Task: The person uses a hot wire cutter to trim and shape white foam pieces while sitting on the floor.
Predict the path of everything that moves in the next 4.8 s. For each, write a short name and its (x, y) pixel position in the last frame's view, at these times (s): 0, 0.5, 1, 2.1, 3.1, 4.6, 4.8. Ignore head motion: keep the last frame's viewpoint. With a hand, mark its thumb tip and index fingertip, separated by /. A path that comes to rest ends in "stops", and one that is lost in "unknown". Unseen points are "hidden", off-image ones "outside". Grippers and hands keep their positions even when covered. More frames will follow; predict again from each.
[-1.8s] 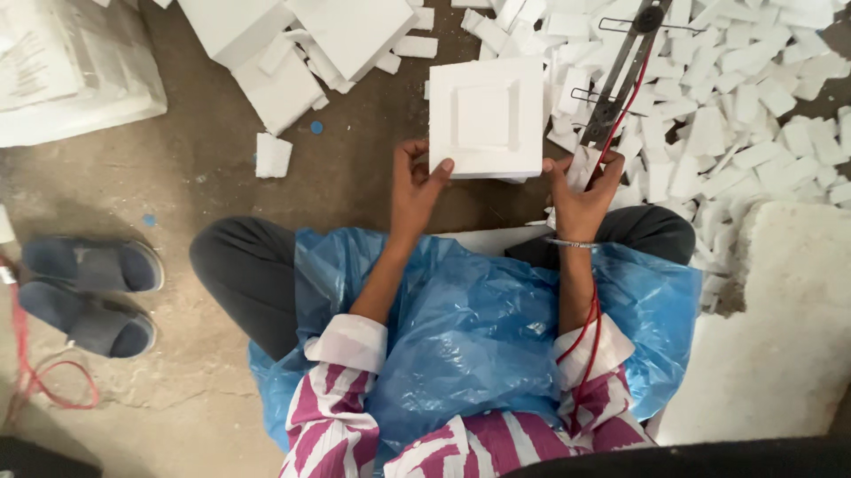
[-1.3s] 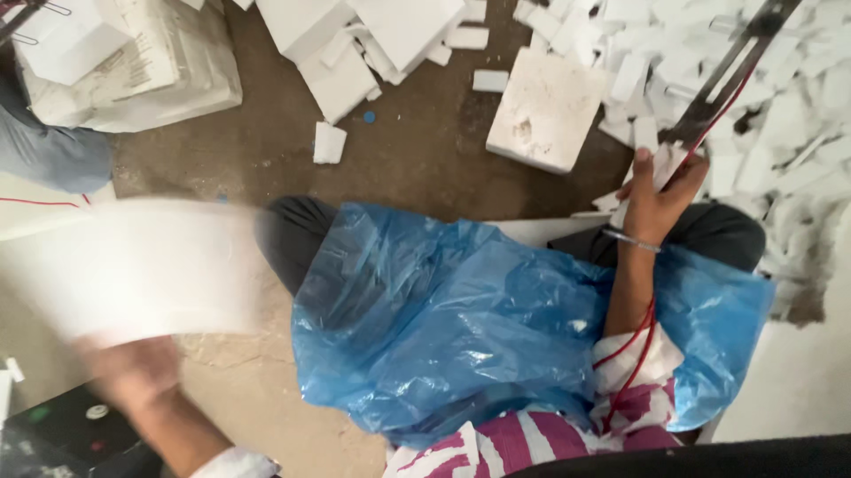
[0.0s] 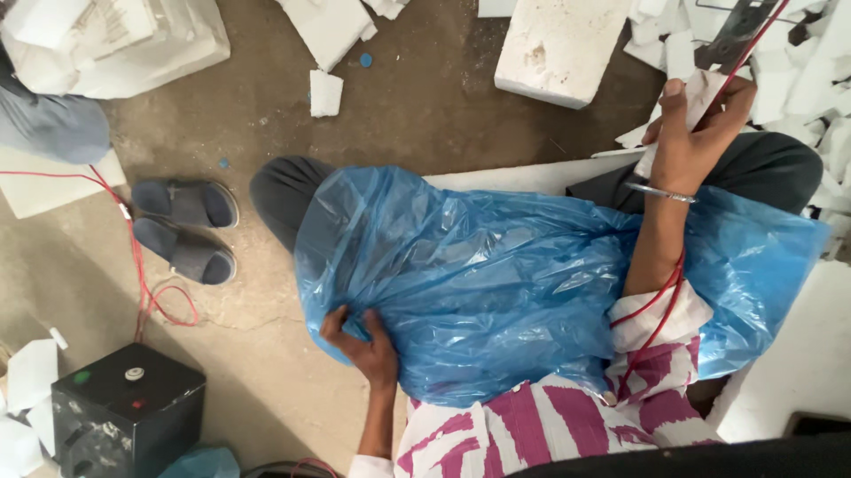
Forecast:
hot wire cutter with red cable: (718, 66) (724, 47) (731, 58) (721, 54) (764, 31) outside outside
white square foam block: outside outside outside outside outside (581, 2) (595, 17)
left hand: (376, 314)/(351, 307) (328, 269)/(337, 252) (316, 258)/(326, 247) (336, 264)/(337, 261) (400, 77)/(392, 37) (517, 58)/(494, 2) (537, 73)/(517, 11)
right hand: (674, 80)/(704, 87) (667, 82)/(696, 89) (681, 87)/(709, 96) (671, 85)/(696, 95) (698, 73)/(729, 81) (645, 69)/(694, 68) (650, 70)/(695, 65)

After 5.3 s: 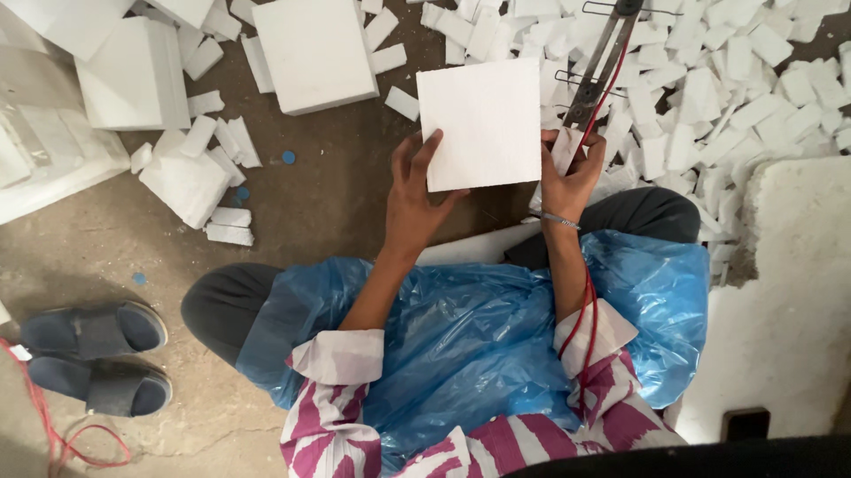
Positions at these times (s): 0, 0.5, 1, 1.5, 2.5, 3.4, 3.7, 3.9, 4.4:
hot wire cutter with red cable: (594, 82) (595, 81) (594, 80) (601, 115) (531, 141) (505, 143) (492, 145) (480, 146) (473, 143)
left hand: (468, 190)/(438, 131) (473, 189)/(437, 135) (482, 190)/(436, 140) (481, 185)/(440, 135) (485, 185)/(441, 134) (479, 184)/(441, 137) stops
right hand: (539, 143)/(570, 133) (540, 139)/(570, 131) (543, 139)/(574, 130) (573, 183)/(594, 170) (536, 209)/(547, 192) (506, 213)/(516, 198) (493, 215)/(503, 202) (487, 218)/(495, 203) (483, 216)/(492, 202)

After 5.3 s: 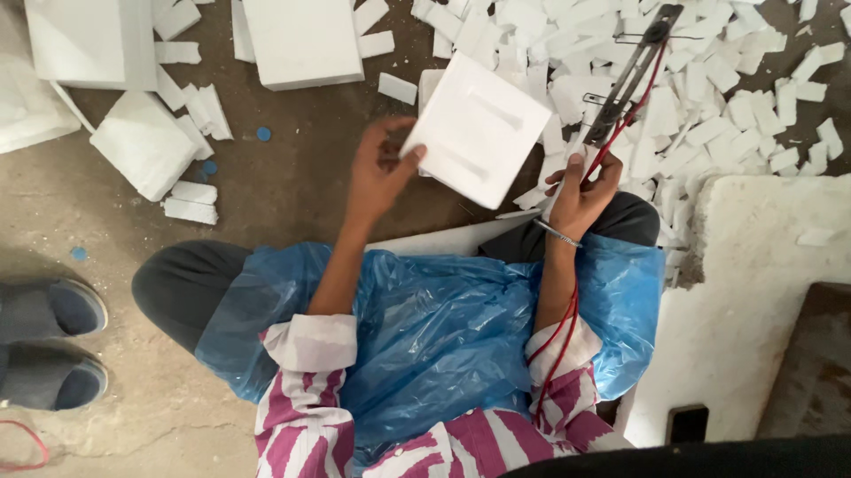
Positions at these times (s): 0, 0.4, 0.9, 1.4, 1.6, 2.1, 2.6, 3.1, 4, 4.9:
hot wire cutter with red cable: (617, 104) (610, 100) (539, 119) (531, 127) (525, 131) (505, 139) (478, 142) (459, 138) (596, 94) (614, 98)
white square foam block: (476, 130) (469, 113) (474, 119) (472, 121) (470, 120) (474, 121) (470, 123) (472, 115) (476, 113) (263, 248)
left hand: (422, 150)/(410, 119) (467, 192)/(429, 144) (454, 184)/(445, 152) (451, 185)/(443, 151) (454, 185)/(443, 151) (444, 189)/(442, 152) (442, 188)/(432, 149) (441, 182)/(431, 148) (442, 183)/(431, 145) (167, 279)/(159, 242)
right hand: (578, 154)/(588, 155) (570, 153)/(583, 153) (536, 194)/(553, 178) (531, 200)/(545, 188) (524, 198)/(538, 187) (503, 202)/(518, 192) (479, 208)/(494, 197) (464, 207)/(476, 191) (565, 149)/(578, 146) (578, 137)/(584, 145)

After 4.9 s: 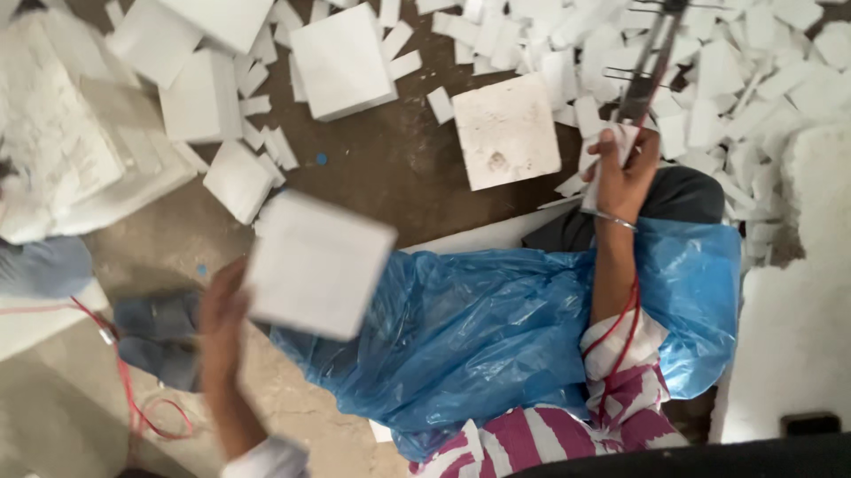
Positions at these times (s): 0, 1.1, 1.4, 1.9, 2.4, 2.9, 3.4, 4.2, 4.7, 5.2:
hot wire cutter with red cable: (644, 82) (623, 80) (618, 78) (618, 82) (618, 79) (616, 81) (624, 79) (542, 145) (541, 140) (513, 154)
white square foam block: (342, 61) (345, 75) (408, 100) (495, 156) (492, 144) (493, 142) (500, 137) (491, 138) stops
left hand: (247, 296)/(240, 266) (349, 138)/(321, 119) (401, 172)/(376, 156) (472, 218)/(448, 170) (479, 202)/(450, 156) stops
right hand: (607, 130)/(618, 136) (558, 151)/(602, 139) (554, 147)/(595, 135) (561, 152)/(593, 142) (564, 152)/(591, 143) (564, 146)/(590, 141) (573, 143)/(601, 140) (540, 221)/(555, 208) (534, 216)/(548, 210) (504, 219)/(522, 211)

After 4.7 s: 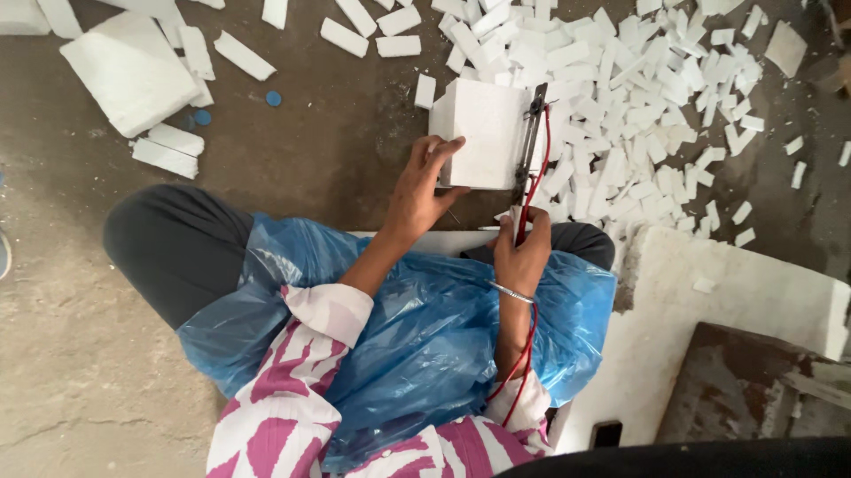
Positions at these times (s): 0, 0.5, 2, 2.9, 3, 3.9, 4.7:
hot wire cutter with red cable: (529, 153) (506, 157) (582, 141) (590, 124) (585, 122) (572, 118) (560, 145)
white square foam block: (489, 135) (490, 137) (494, 145) (475, 160) (490, 155) (488, 142) (501, 138)
left hand: (465, 191)/(460, 139) (462, 190)/(459, 140) (449, 185)/(457, 134) (408, 142)/(403, 136) (435, 161)/(417, 117) (475, 195)/(465, 139) (481, 195)/(476, 138)
right hand: (506, 216)/(518, 213) (482, 213)/(497, 209) (551, 187)/(558, 189) (544, 156)/(565, 160) (541, 157)/(561, 159) (530, 165)/(552, 156) (542, 215)/(557, 202)

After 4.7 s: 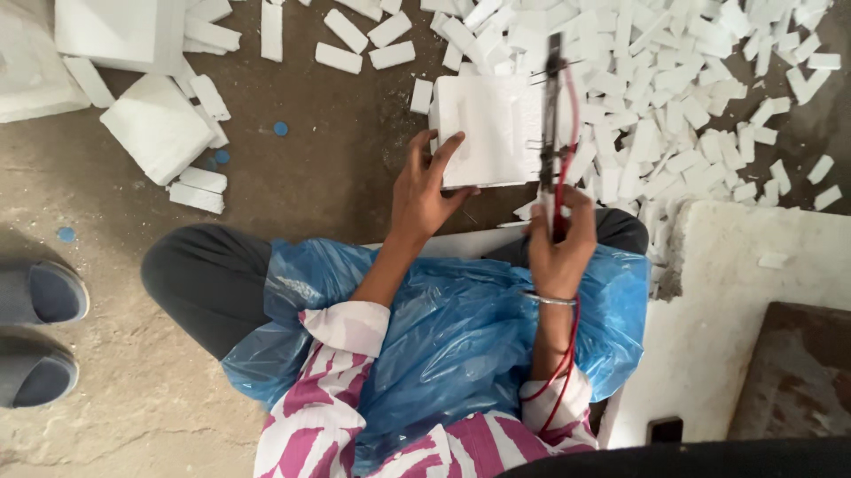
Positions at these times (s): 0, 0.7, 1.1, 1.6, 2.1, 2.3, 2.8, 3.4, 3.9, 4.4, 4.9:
hot wire cutter with red cable: (551, 130) (527, 142) (518, 142) (495, 142) (479, 146) (472, 147) (521, 128) (618, 113) (614, 108) (605, 103) (597, 103)
white square foam block: (488, 130) (488, 125) (488, 126) (488, 125) (490, 127) (491, 126) (489, 128) (412, 189) hidden hidden hidden
white square foam block: (120, 29) (120, 29) (120, 29) (120, 29) (120, 29) (120, 29) (120, 29) (120, 29) (120, 29) (120, 29) outside
left hand: (476, 190)/(460, 133) (473, 188)/(458, 133) (468, 183)/(447, 130) (462, 182)/(448, 129) (466, 186)/(448, 129) (463, 186)/(450, 130) (467, 184)/(449, 126) (340, 201)/(343, 173) outside (184, 110)/(105, 30) (173, 2)/outside
right hand: (539, 205)/(554, 191) (521, 205)/(532, 196) (508, 207)/(521, 196) (488, 209)/(499, 197) (473, 213)/(484, 200) (466, 215)/(477, 199) (504, 209)/(520, 190) (582, 161)/(590, 165) (576, 153)/(592, 165) (552, 159)/(579, 156) (540, 159)/(571, 155)

